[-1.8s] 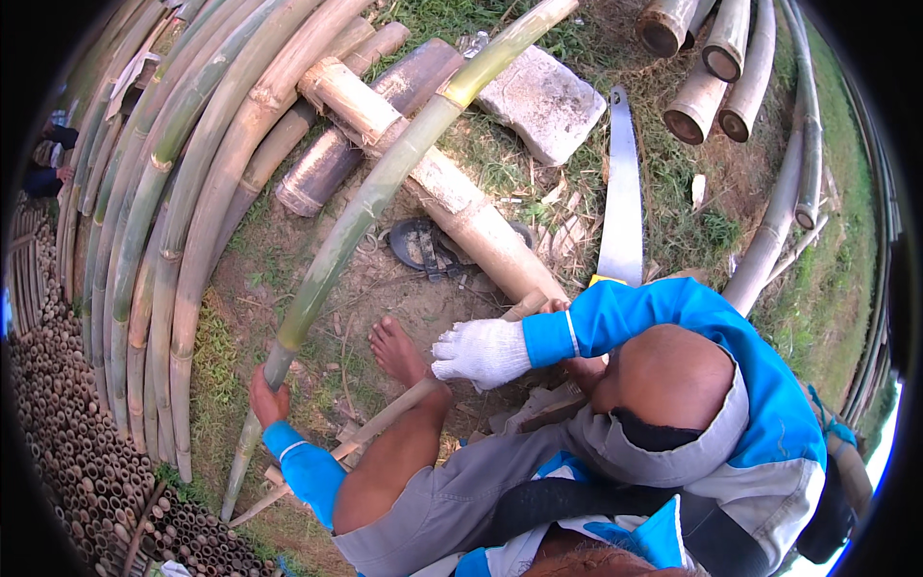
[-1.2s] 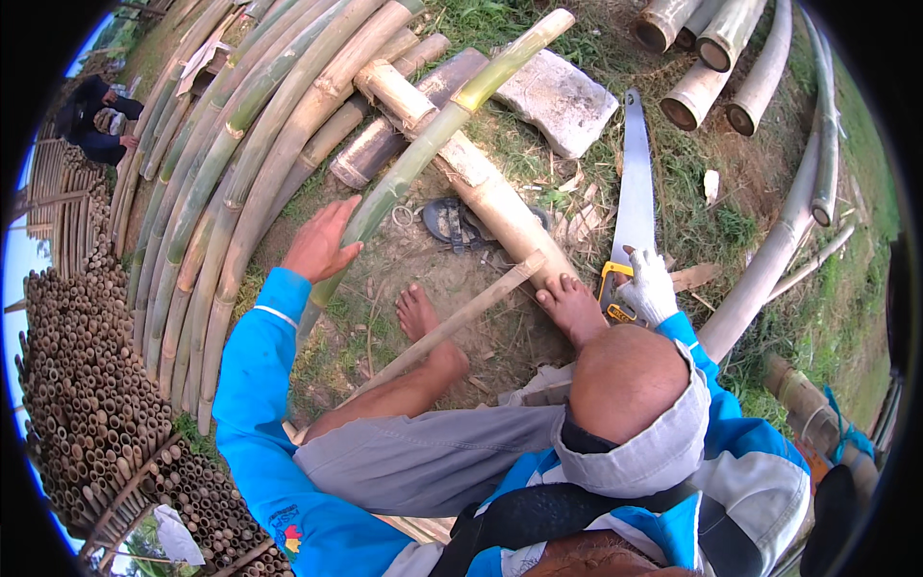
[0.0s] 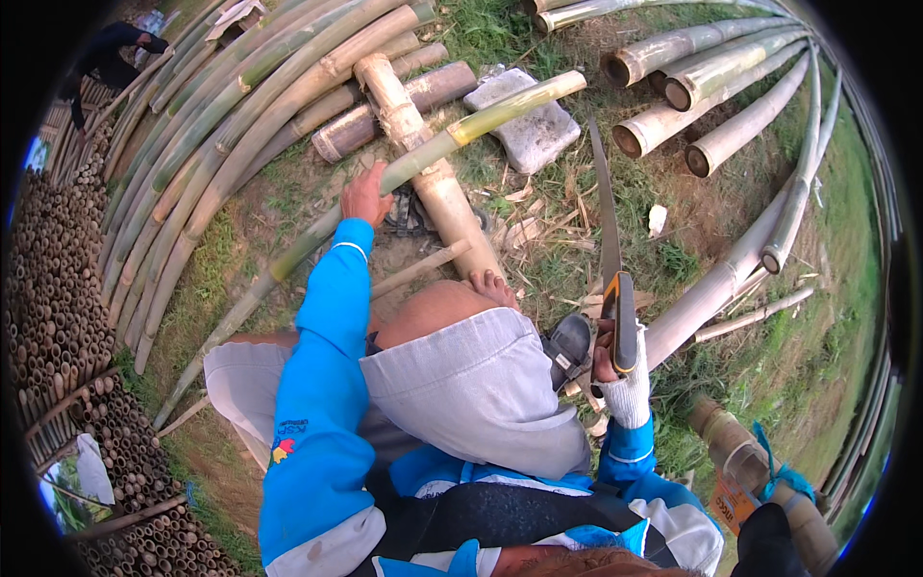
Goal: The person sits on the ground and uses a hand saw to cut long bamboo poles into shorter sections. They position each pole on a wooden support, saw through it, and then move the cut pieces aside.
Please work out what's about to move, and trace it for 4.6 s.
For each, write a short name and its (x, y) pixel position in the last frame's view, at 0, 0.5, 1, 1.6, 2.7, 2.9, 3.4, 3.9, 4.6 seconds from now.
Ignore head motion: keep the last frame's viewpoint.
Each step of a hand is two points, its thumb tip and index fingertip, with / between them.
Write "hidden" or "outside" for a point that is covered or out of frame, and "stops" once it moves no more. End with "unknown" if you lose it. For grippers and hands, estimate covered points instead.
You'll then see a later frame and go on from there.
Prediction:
long green bamboo pole: (320, 231) (311, 245) (324, 235) (324, 234) (327, 232) (326, 235) (324, 226) (337, 214) (348, 197)
hand saw with yellow and black handle: (611, 260) (534, 221) (515, 209) (503, 190) (499, 170) (511, 191) (480, 146) (498, 154) (500, 162)
left hand: (389, 196)/(383, 165) (395, 198)/(389, 168) (458, 164)/(445, 128) (467, 149)/(453, 122) (463, 148)/(452, 136) (462, 148)/(450, 134) (462, 148)/(447, 134) (453, 149)/(440, 135) (440, 145)/(426, 130)
right hand: (595, 351)/(608, 324) (556, 284)/(549, 273) (561, 249)/(546, 258) (537, 268)/(539, 228) (543, 265)/(544, 228) (551, 283)/(552, 247) (525, 236)/(526, 199) (501, 233)/(508, 193) (496, 250)/(506, 202)

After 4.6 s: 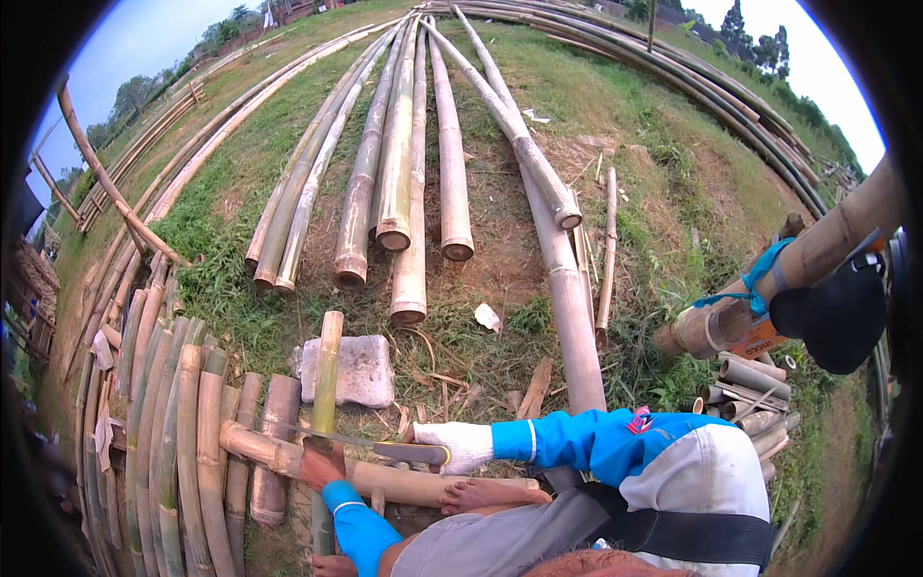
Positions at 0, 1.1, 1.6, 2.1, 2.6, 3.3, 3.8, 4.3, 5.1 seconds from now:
long green bamboo pole: (323, 531) (330, 553) (331, 561) (333, 563) (329, 558) (331, 550) stops
hand saw with yellow and black handle: (368, 444) (364, 428) (353, 422) (387, 423) (447, 438) (386, 440) (442, 445) (460, 452) (386, 434)
left hand: (333, 443)/(314, 444) (349, 432)/(330, 431) (343, 429)/(326, 426) (347, 429)/(330, 430) (345, 440)/(327, 440) (351, 436)/(331, 434) (349, 443)/(329, 443) (349, 444)/(328, 442) (348, 434)/(328, 434)
right hand: (436, 479)/(405, 446) (438, 449)/(406, 428) (431, 440)/(404, 425) (460, 440)/(439, 426) (520, 456)/(488, 436) (443, 458)/(415, 437) (518, 469)/(488, 448) (535, 475)/(504, 449) (459, 462)/(427, 437)

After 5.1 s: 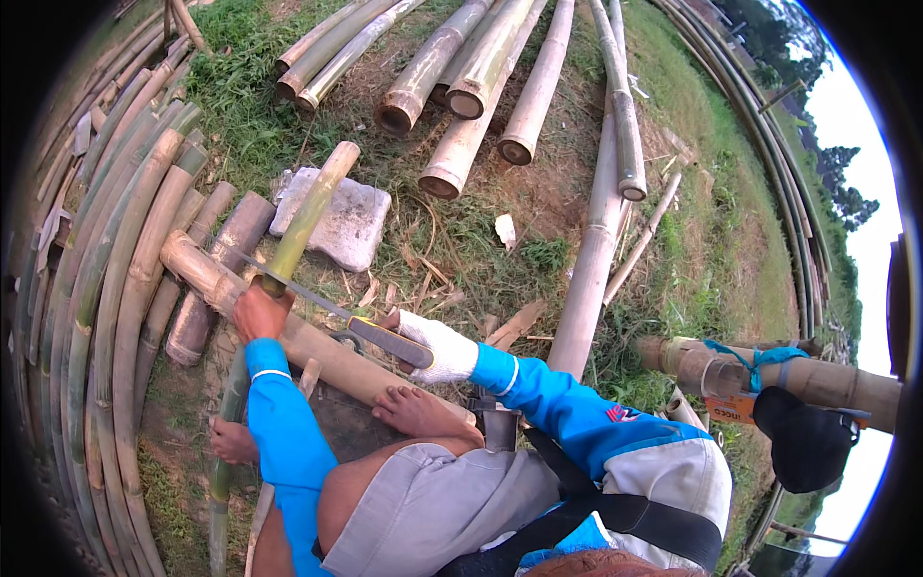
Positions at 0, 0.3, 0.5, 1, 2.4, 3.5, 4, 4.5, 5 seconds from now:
long green bamboo pole: (228, 421) (221, 434) (221, 429) (223, 448) (222, 441) (222, 434) (218, 438) (223, 437) (227, 433)
hand saw with yellow and black handle: (335, 309) (421, 355) (381, 323) (414, 326) (328, 302) (334, 306) (355, 313) (378, 329) (397, 339)
right hand: (403, 369)/(379, 329) (490, 411)/(469, 377) (461, 377)/(438, 344) (500, 384)/(478, 355) (397, 349)/(378, 323) (405, 356)/(382, 326) (432, 362)/(409, 337) (463, 373)/(434, 351) (489, 397)/(459, 360)

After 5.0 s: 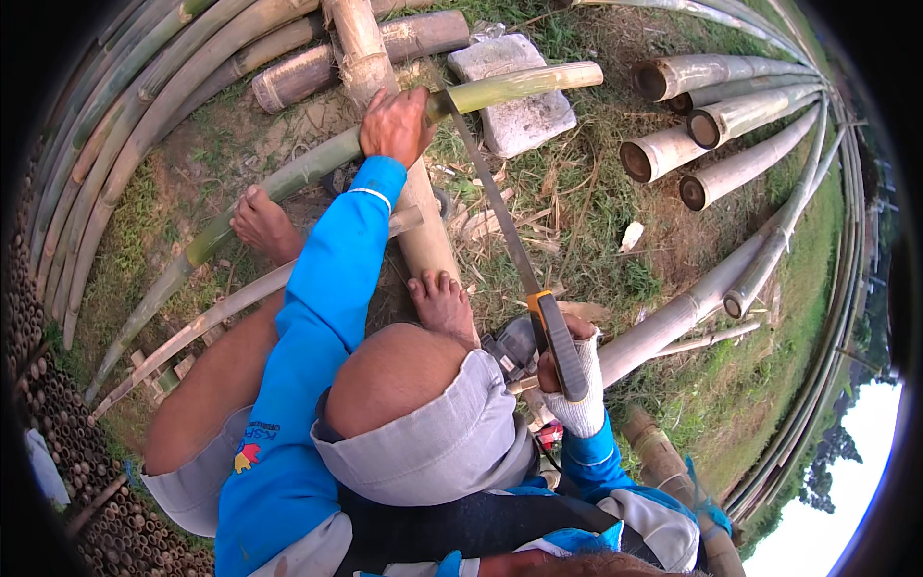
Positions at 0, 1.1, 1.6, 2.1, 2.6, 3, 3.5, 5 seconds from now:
long green bamboo pole: (260, 195) (261, 198) (262, 199) (281, 186) (279, 192) (278, 185) (279, 181) (267, 186)
hand saw with yellow and black handle: (516, 248) (476, 148) (474, 144) (484, 191) (489, 229) (483, 179) (494, 244) (495, 254)
right hand: (543, 362)/(554, 313) (513, 235)/(520, 200) (505, 224)/(527, 162) (487, 266)/(504, 229) (502, 330)/(522, 277) (500, 272)/(513, 220) (507, 339)/(529, 290) (506, 356)/(523, 302)

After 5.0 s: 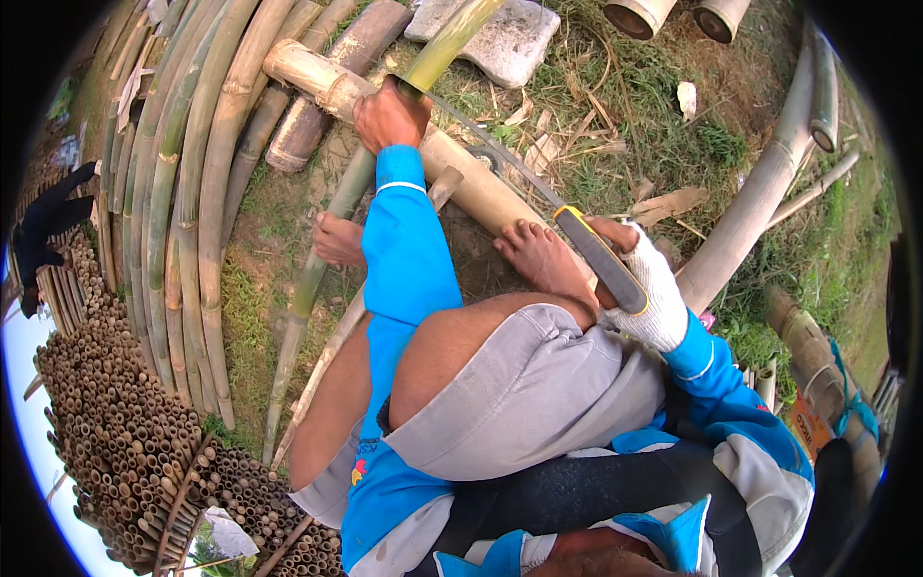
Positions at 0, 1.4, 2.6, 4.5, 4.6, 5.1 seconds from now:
hand saw with yellow and black handle: (541, 188) (604, 167) (524, 152) (445, 101) (467, 120) (454, 113)
left hand: (420, 95)/(399, 90) (426, 93)/(393, 71) (413, 93)/(386, 76) (414, 102)/(385, 92) stops
right hand: (599, 286)/(589, 224) (677, 294)/(693, 256) (599, 235)/(598, 182) (523, 179)/(502, 127) (543, 193)/(523, 140) (516, 177)/(498, 127)

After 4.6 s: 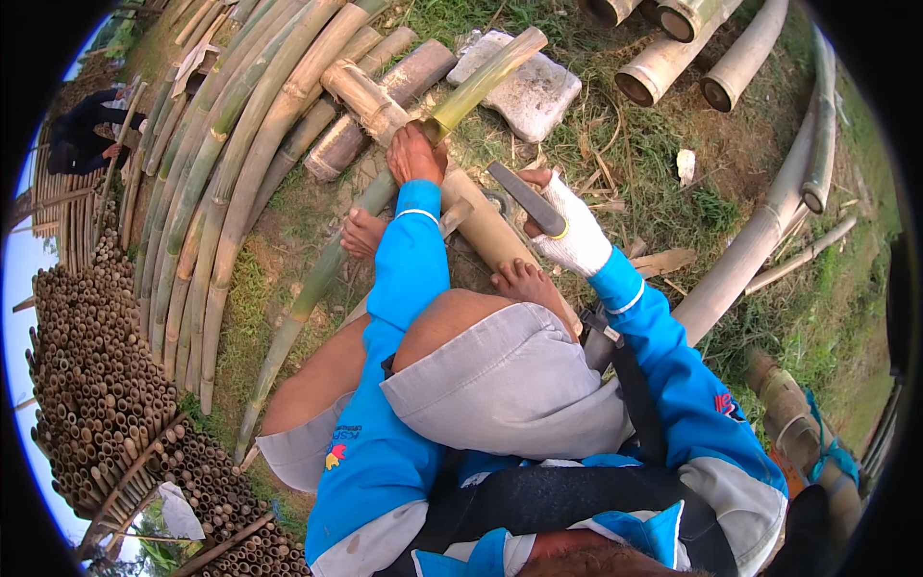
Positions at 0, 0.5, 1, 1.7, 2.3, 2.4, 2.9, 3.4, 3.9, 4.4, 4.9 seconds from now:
long green bamboo pole: (353, 228) (355, 224) (349, 223) (353, 219) (347, 231) (345, 229) (346, 228) (347, 226) (350, 226) (336, 237) (341, 243)
hand saw with yellow and black handle: (483, 162) (474, 154) (495, 165) (512, 196) (517, 218) (555, 251) (535, 223) (518, 202) (558, 232) (578, 226) (610, 224)
right hand: (538, 234)/(527, 185) (517, 217)/(508, 171) (543, 232)/(533, 188) (559, 267)/(553, 221) (571, 285)/(565, 242) (601, 320)/(596, 277) (583, 304)/(580, 257) (565, 270)/(556, 225) (610, 296)/(610, 259) (668, 244)/(688, 232) (461, 149)/(479, 127)

